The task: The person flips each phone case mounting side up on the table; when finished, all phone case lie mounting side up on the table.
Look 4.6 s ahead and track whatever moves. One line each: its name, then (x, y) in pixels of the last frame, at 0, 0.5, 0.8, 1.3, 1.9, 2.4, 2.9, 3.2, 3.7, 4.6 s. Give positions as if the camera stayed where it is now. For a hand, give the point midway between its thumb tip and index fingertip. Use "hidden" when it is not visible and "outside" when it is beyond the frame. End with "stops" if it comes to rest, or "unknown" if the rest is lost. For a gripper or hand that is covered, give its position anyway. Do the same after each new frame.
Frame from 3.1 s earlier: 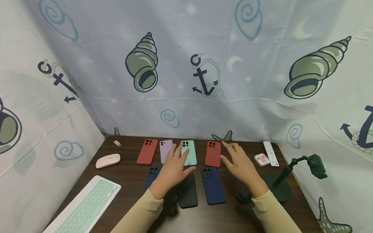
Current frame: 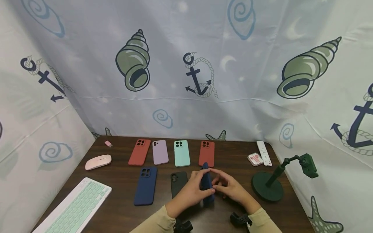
left hand: (207, 178) (205, 179) (201, 179) (197, 181) (197, 182) (195, 178) (172, 170) (171, 174) (173, 175) (182, 172)
right hand: (208, 177) (207, 178) (207, 178) (208, 176) (211, 174) (202, 170) (185, 172) (185, 174) (184, 175) (184, 171)

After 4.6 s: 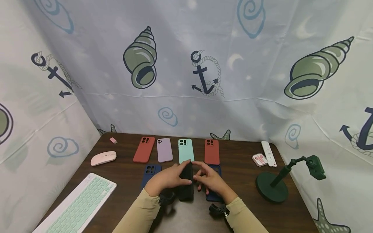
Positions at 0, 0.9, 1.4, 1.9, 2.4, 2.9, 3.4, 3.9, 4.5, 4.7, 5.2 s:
navy blue phone case: (150, 177) (150, 177) (150, 177) (150, 177) (150, 177) (150, 177) (150, 177) (150, 177) (152, 185) (149, 185) (153, 183)
left hand: (186, 170) (186, 168) (180, 166) (177, 169) (176, 171) (178, 174) (172, 168) (146, 165) (145, 171) stops
right hand: (189, 169) (187, 173) (186, 176) (187, 175) (188, 174) (188, 174) (181, 173) (160, 172) (156, 175) stops

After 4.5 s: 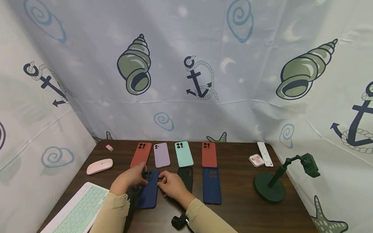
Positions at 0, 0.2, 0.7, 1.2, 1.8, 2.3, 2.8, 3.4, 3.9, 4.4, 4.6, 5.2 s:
navy blue phone case: (148, 190) (147, 190) (149, 188) (149, 187) (151, 185) (149, 185) (147, 185) (149, 184) (153, 185) (157, 188) (158, 188) (157, 191)
left hand: (142, 177) (142, 177) (144, 176) (147, 175) (154, 170) (152, 171) (148, 170) (143, 172) (144, 175) (150, 177) (150, 176) (139, 159)
right hand: (154, 180) (153, 180) (154, 180) (155, 177) (153, 176) (151, 175) (150, 179) (151, 180) (156, 178) (159, 177) (158, 176) (146, 164)

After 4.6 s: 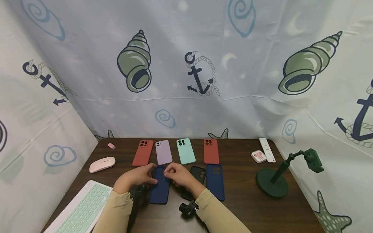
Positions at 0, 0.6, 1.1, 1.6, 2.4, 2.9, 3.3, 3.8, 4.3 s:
left hand: (152, 174) (140, 156) (142, 162) (142, 162) (142, 161) (139, 158) (134, 155) (131, 155) (134, 163)
right hand: (160, 173) (148, 162) (144, 163) (143, 163) (144, 160) (143, 161) (138, 167) (136, 171) (141, 171)

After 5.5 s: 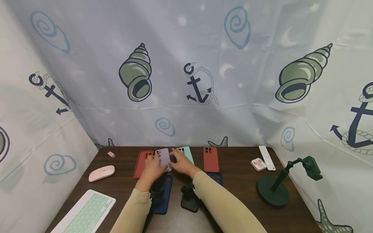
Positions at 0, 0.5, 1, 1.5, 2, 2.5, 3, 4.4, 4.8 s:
left hand: (159, 160) (161, 163) (161, 162) (161, 163) (160, 159) (158, 157) (155, 159) (158, 162) (170, 158)
right hand: (165, 158) (166, 161) (165, 160) (167, 160) (166, 160) (166, 159) (166, 159) (171, 148) (182, 148)

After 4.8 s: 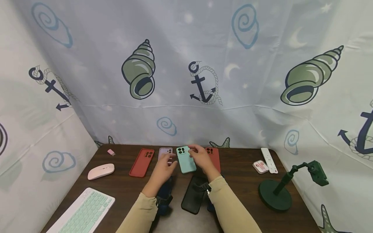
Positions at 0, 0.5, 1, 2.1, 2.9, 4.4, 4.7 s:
left hand: (172, 158) (180, 163) (181, 165) (185, 164) (184, 160) (176, 167) (177, 164)
right hand: (184, 148) (191, 156) (189, 160) (190, 156) (189, 159) (186, 163) (187, 161)

